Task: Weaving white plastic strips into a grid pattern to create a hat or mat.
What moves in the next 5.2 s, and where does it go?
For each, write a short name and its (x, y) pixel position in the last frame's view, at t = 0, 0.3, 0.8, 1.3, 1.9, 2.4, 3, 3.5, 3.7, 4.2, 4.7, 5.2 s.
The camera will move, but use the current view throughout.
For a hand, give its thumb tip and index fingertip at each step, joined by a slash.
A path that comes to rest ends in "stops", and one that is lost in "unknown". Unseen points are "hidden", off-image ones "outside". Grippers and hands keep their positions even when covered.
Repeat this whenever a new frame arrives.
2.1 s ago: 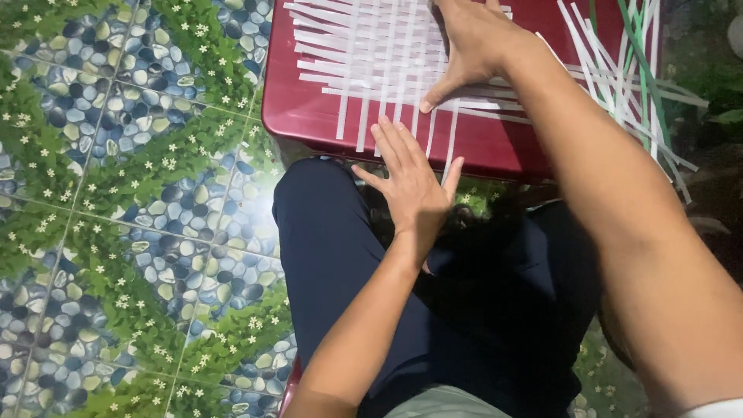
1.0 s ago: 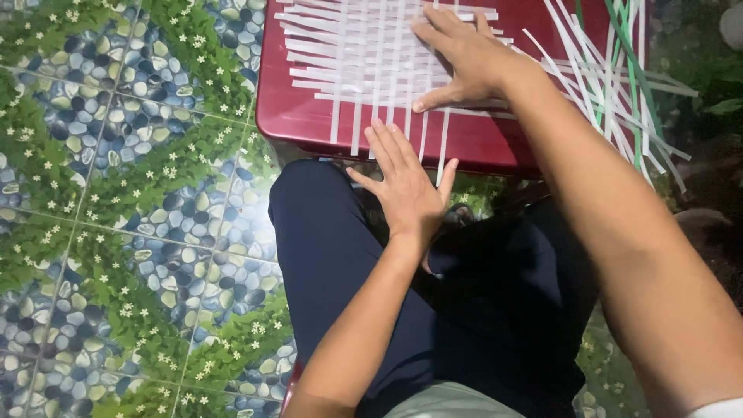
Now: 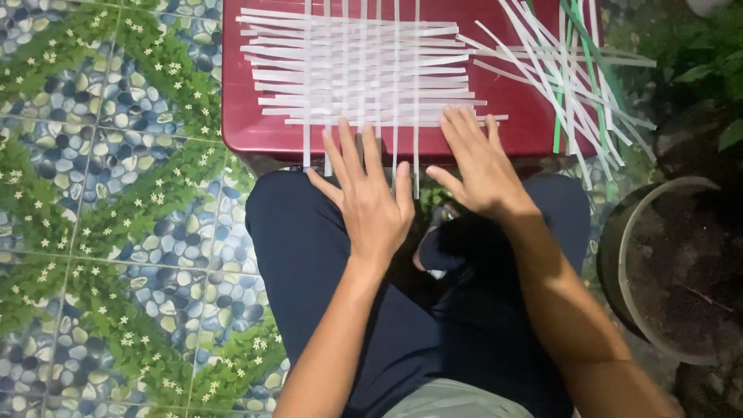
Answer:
woven mat of white plastic strips: (356, 70) (358, 72) (355, 83) (359, 95) (355, 99) (355, 99) (355, 99) (355, 99) (352, 97) (348, 95) stops
single white plastic strip: hidden hidden hidden hidden (569, 67) (586, 100) (524, 196) (526, 195) (506, 188) (493, 178) (491, 177) (505, 181)
left hand: (405, 163)/(369, 124) (398, 131)/(366, 92) (392, 143)/(368, 111) (398, 175)/(384, 149) (425, 239)/(401, 274) (365, 210)/(406, 220) (368, 201)/(426, 215) (372, 195)/(424, 222) (379, 191)/(420, 225) (376, 194)/(410, 224) (372, 193)/(403, 223) (360, 197)/(402, 224)
right hand: (428, 171)/(440, 119) (427, 176)/(441, 121) (450, 159)/(455, 124) (556, 119)/(565, 101) (573, 109)/(565, 112) (600, 128)/(595, 126) (533, 201)/(518, 199) (532, 199)/(516, 200) (523, 193)/(505, 193) (496, 183)/(491, 180) (497, 180)/(487, 180) (514, 183)/(501, 188)

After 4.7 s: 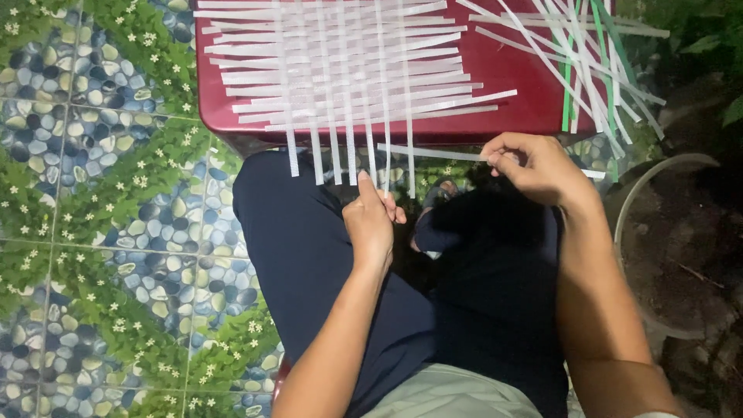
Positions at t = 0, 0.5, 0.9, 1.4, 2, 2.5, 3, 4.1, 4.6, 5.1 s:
single white plastic strip: (489, 158) (504, 162) (532, 165) (521, 158) (492, 157) (489, 159) (489, 161) (462, 155) (462, 153) (456, 151)
left hand: (362, 176)/(396, 208) (348, 180)/(394, 209) (348, 185)/(392, 205) (361, 185)/(400, 203) (370, 175)/(402, 196) (369, 176)/(405, 193) (361, 177)/(402, 190) (345, 184)/(380, 195) (312, 173)/(344, 188) (309, 174)/(339, 188)
right hand: (495, 160)/(484, 161) (513, 164)/(499, 169) (539, 165)/(526, 166) (520, 161)/(514, 158) (493, 162)/(484, 157) (491, 164)/(478, 155) (488, 163)/(477, 155) (467, 164)/(460, 155) (467, 160)/(458, 151) (460, 159)/(452, 152)

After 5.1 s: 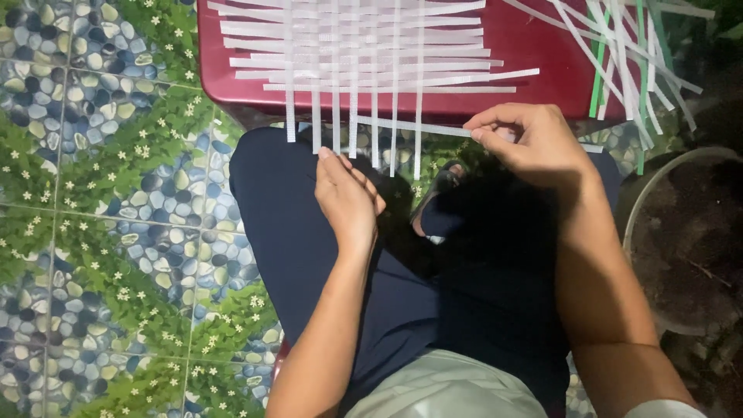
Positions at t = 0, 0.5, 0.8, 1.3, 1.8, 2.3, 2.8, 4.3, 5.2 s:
single white plastic strip: (477, 134) (474, 132) (475, 131) (486, 135) (457, 136) (455, 132) (453, 130) (413, 128) (380, 104)
left hand: (318, 153)/(350, 169) (328, 157)/(353, 172) (343, 152)/(361, 167) (324, 164)/(365, 159) (324, 167)/(367, 153) (305, 156)/(338, 182) (325, 147)/(321, 170) (310, 140)/(316, 178) (345, 110)/(302, 95)
right hand: (481, 142)/(473, 134) (477, 139)/(469, 130) (479, 138)/(472, 129) (486, 134)/(476, 134) (464, 141)/(457, 133) (465, 138)/(457, 130) (461, 136)/(454, 130) (444, 138)/(447, 133) (425, 109)/(434, 107)

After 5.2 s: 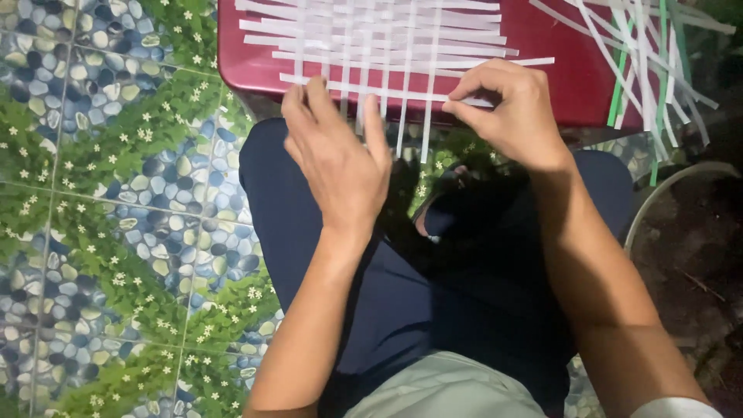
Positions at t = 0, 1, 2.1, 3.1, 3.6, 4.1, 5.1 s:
woven mat of white plastic strips: (366, 9) (367, 2) (373, 8) (381, 4) (375, 5) outside outside
single white plastic strip: (401, 94) (399, 89) (417, 82) stops
left hand: (367, 97)/(323, 79) (439, 109)/(338, 66) (445, 120)/(347, 77) (431, 108)/(354, 77) (413, 69)/(329, 26) outside outside
right hand: (443, 102)/(453, 100) (403, 111)/outside (423, 86)/(437, 54) (423, 79)/(452, 88) (431, 92)/outside (439, 100)/outside (435, 32)/outside

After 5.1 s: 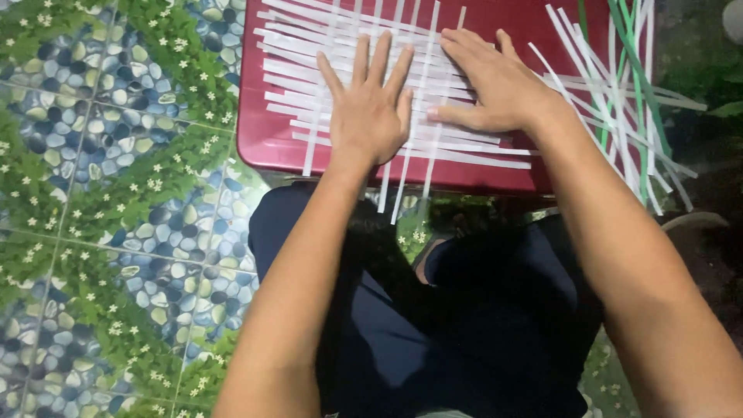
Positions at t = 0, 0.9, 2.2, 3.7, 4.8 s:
right hand: (430, 119)/(440, 37) (398, 27)/(385, 27) (431, 173)/(441, 48) (456, 159)/(470, 34) (441, 149)/(470, 61)

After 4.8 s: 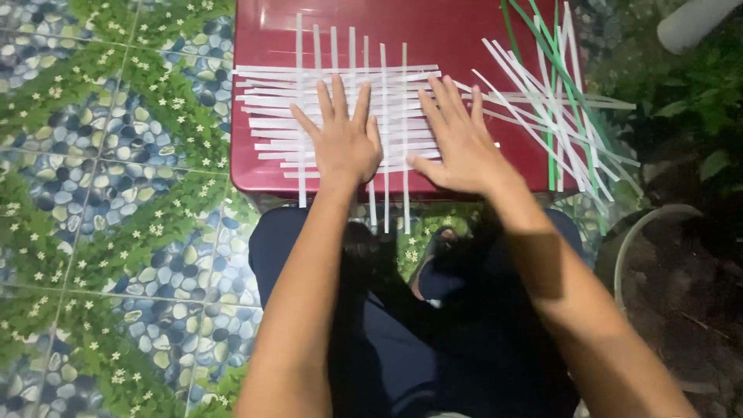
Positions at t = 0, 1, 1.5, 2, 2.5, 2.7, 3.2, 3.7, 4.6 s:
left hand: (374, 118)/(366, 80) (377, 117)/(369, 80) (333, 100)/(326, 70) (241, 72)/(215, 54) (257, 89)/(260, 90) (241, 86)/(202, 59) (304, 107)/(256, 66) (374, 186)/(302, 133) (375, 183)/(306, 134)
right hand: (406, 161)/(420, 87) (396, 163)/(395, 76) (378, 121)/(385, 79) (375, 122)/(381, 82) (373, 123)/(381, 83) (375, 125)/(379, 83) (367, 175)/(356, 129) (368, 169)/(359, 129) (368, 163)/(361, 127)

